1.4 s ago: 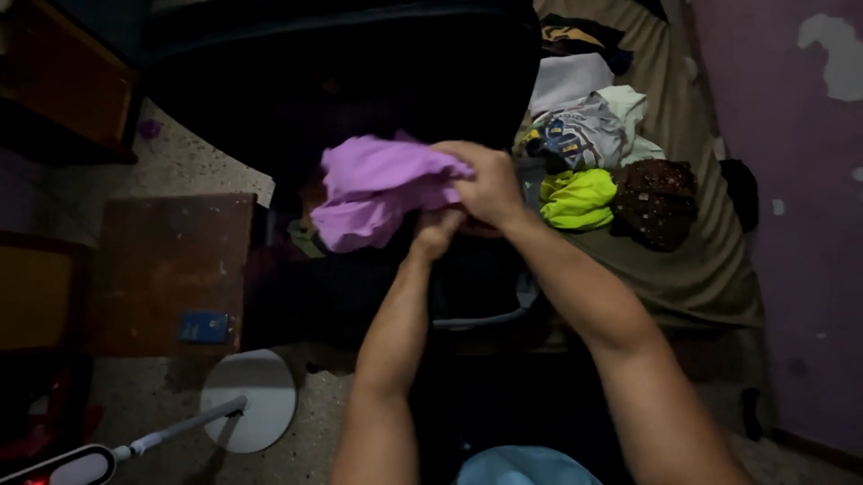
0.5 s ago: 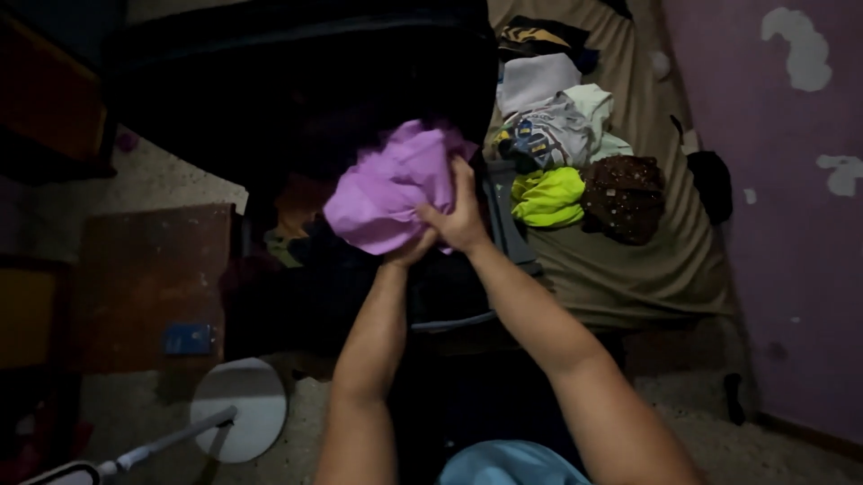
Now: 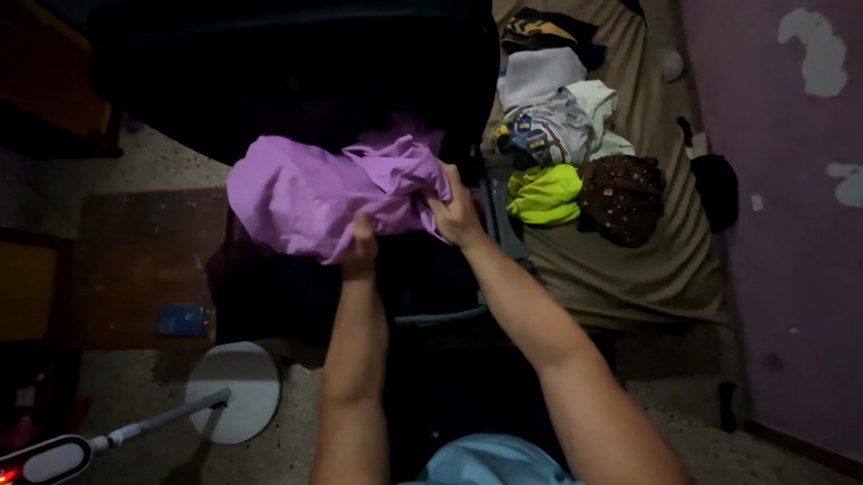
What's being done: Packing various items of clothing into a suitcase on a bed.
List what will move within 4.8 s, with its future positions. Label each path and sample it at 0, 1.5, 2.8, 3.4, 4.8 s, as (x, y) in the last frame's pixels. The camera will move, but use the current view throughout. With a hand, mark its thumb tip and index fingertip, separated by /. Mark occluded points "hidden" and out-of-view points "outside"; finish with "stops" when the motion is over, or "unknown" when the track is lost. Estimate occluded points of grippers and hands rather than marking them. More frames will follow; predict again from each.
pink-purple garment: (334, 193) (369, 131) (422, 174) (431, 200) (393, 159)
left hand: (374, 207)/(362, 196) (372, 159)/(338, 128) (384, 160)/(385, 149) (410, 192)/(411, 170) (354, 168)/(343, 144)
right hand: (427, 189)/(434, 157) (436, 205)/(435, 167) (465, 173)/(486, 129) (474, 164)/(448, 158) (445, 181)/(464, 140)

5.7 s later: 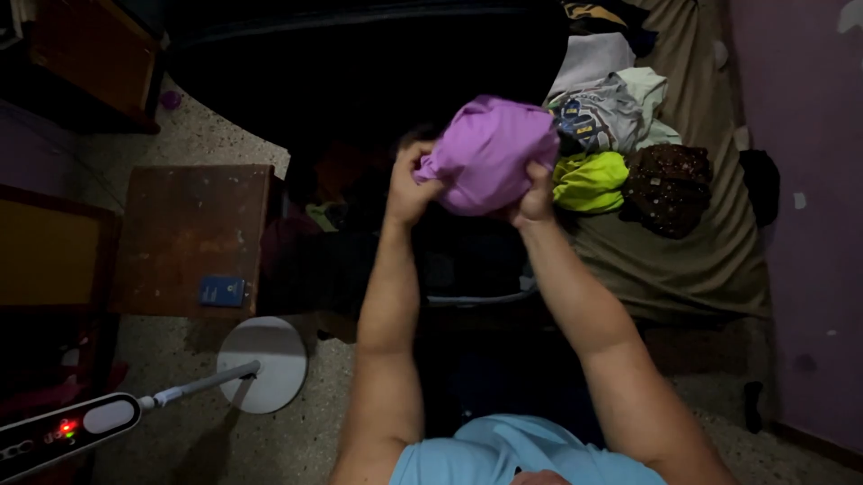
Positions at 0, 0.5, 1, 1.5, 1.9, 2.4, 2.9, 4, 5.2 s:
pink-purple garment: (491, 155) (468, 179) (453, 191) (429, 158) (457, 152) (469, 171) (460, 190) (475, 178) (671, 180)
left hand: (448, 177)/(435, 148) (448, 218)/(437, 173) (434, 202)/(430, 173) (399, 174)/(383, 152) (430, 176)/(419, 147) (452, 201)/(419, 129) (448, 201)/(448, 157) (371, 171)/(418, 126) (386, 169)/(440, 146)
right hand: (531, 160)/(511, 137) (490, 199)/(486, 168) (493, 212)/(482, 153) (479, 178)/(510, 154) (480, 189)/(492, 143) (484, 206)/(496, 151) (475, 231)/(479, 155) (494, 208)/(487, 159) (692, 175)/(697, 166)

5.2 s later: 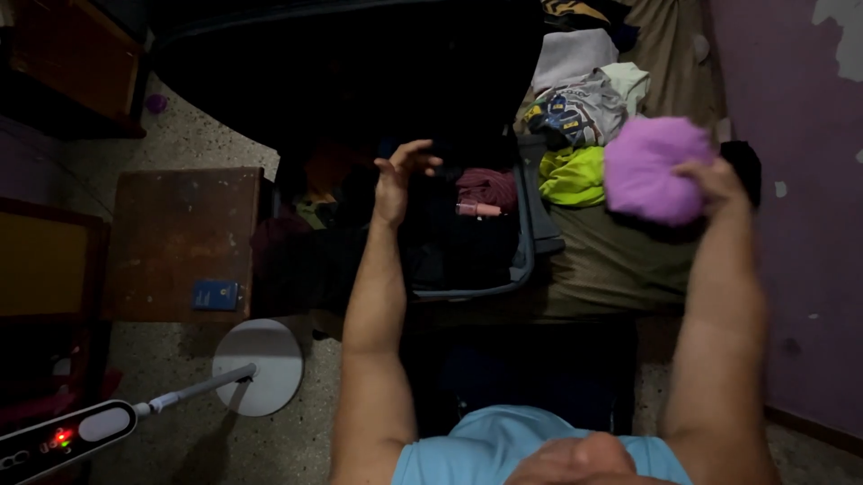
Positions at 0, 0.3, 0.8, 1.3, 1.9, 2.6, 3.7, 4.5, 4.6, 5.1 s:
dark blue-grey garment: (434, 209) (434, 209) (434, 209) (434, 209) (434, 209) (435, 198) (456, 163) (454, 173) (458, 174) (447, 168)
left hand: (375, 166)/(428, 142) (378, 167)/(430, 145) (391, 172)/(436, 150) (404, 183)/(439, 165) (436, 170)/(435, 172) (423, 184)/(410, 169) (461, 195)/(426, 137) (442, 192)/(431, 153) (443, 198)/(431, 154) (411, 176)/(414, 138)
right hand: (676, 164)/(681, 155) (672, 154)/(714, 130) (601, 182)/(628, 148) (613, 183)/(653, 138) (453, 205)/(454, 181) (471, 171)/(471, 162) (450, 197)/(484, 144) (465, 183)/(480, 161) (487, 172)/(486, 162) (470, 192)/(470, 157)

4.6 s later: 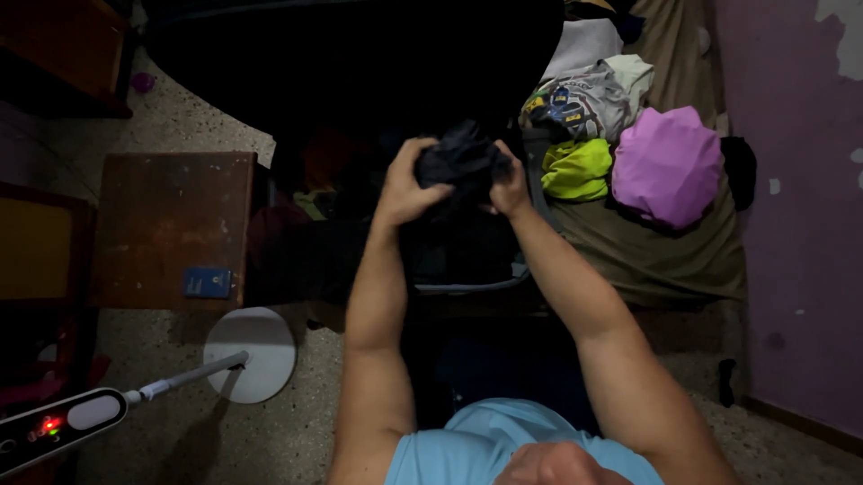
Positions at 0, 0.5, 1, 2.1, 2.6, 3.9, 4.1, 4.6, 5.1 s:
dark blue-grey garment: (461, 163) (450, 157) (467, 151) (471, 177) (482, 198) (517, 221) (527, 227) (521, 198) (548, 209)
left hand: (445, 187)/(435, 142) (413, 165)/(416, 125) (429, 159)/(432, 143) (421, 182)/(434, 143) (477, 205)/(455, 143) (441, 181)/(428, 154) (488, 242)/(492, 193) (379, 163)/(384, 124) (510, 253)/(509, 184)
right hand: (489, 163)/(488, 153) (472, 182)/(472, 147) (487, 186)/(487, 161) (488, 179)/(519, 121) (530, 198)/(511, 164) (568, 221)/(549, 204) (580, 230)/(555, 198) (618, 207)/(605, 179) (573, 227)/(562, 189)

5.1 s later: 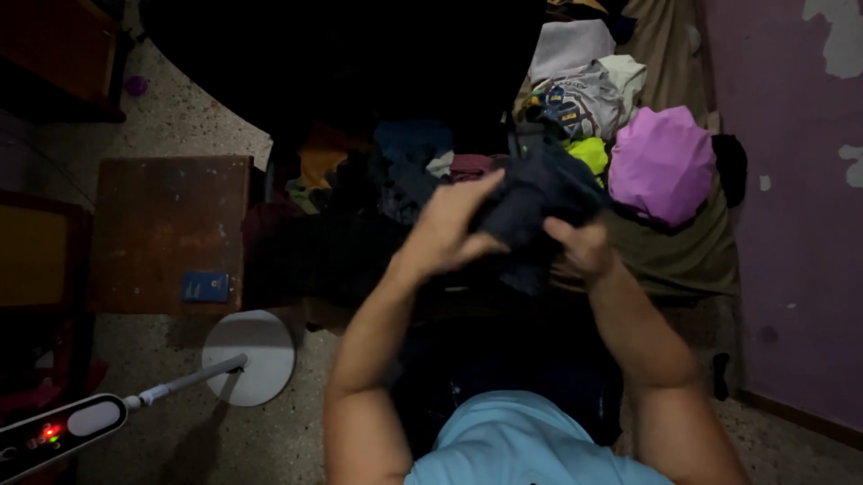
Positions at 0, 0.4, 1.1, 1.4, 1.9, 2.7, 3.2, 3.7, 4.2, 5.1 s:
dark blue-grey garment: (535, 202) (397, 85) (389, 101) (462, 124) (498, 107) (400, 149) (387, 8) (416, 88) outside (450, 138)
left hand: (498, 246)/(496, 177) (352, 106)/(352, 59) (299, 98)/(285, 49) (254, 50)/(258, 28) (461, 198)/(450, 116) (261, 70)/(252, 29) outside (419, 120)/(384, 32) (409, 15)/outside (420, 209)/(364, 92)
right hand: (561, 221)/(549, 182) (524, 179)/(536, 165) (457, 203)/(451, 175) (528, 134)/(500, 107) (562, 51)/(518, 21) (540, 146)/(518, 96) (546, 16)/(549, 48) (460, 144)/(448, 129) (415, 152)/(424, 125) (533, 80)/(497, 57)

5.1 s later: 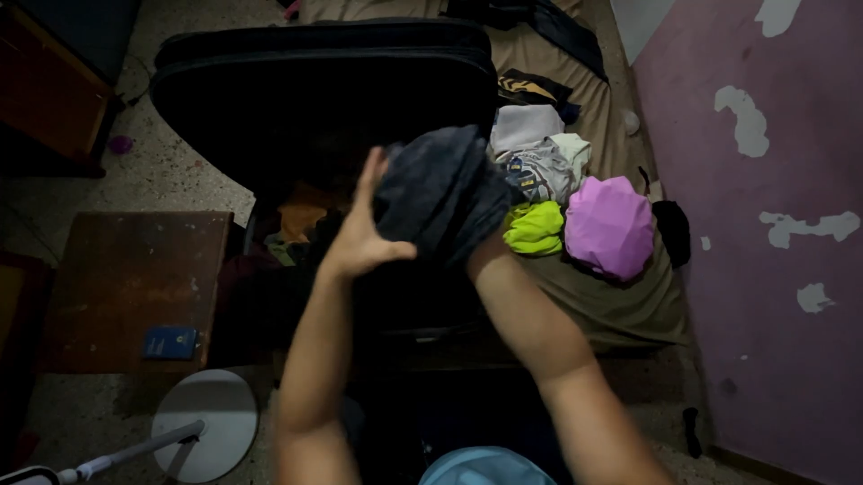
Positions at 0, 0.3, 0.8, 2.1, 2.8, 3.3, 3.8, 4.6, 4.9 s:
dark blue-grey garment: (441, 193) (445, 190) (370, 138) (426, 220) (427, 226) (411, 232) (408, 226) (404, 217) (410, 225)
left hand: (413, 252)/(369, 152) (435, 234)/(436, 182) (400, 190)/(338, 165) (396, 205)/(388, 206) (390, 193)/(401, 191) (373, 195)/(381, 195) (365, 191)/(374, 190) (372, 208)/(371, 180) (376, 207)/(370, 177)
right hand: (511, 149)/(481, 129) (497, 145)/(469, 131) (479, 206)/(453, 187) (462, 215)/(447, 196) (464, 208)/(437, 204) (437, 220)/(436, 205) (467, 210)/(479, 201) (441, 201)/(437, 195) (455, 199)/(431, 198)

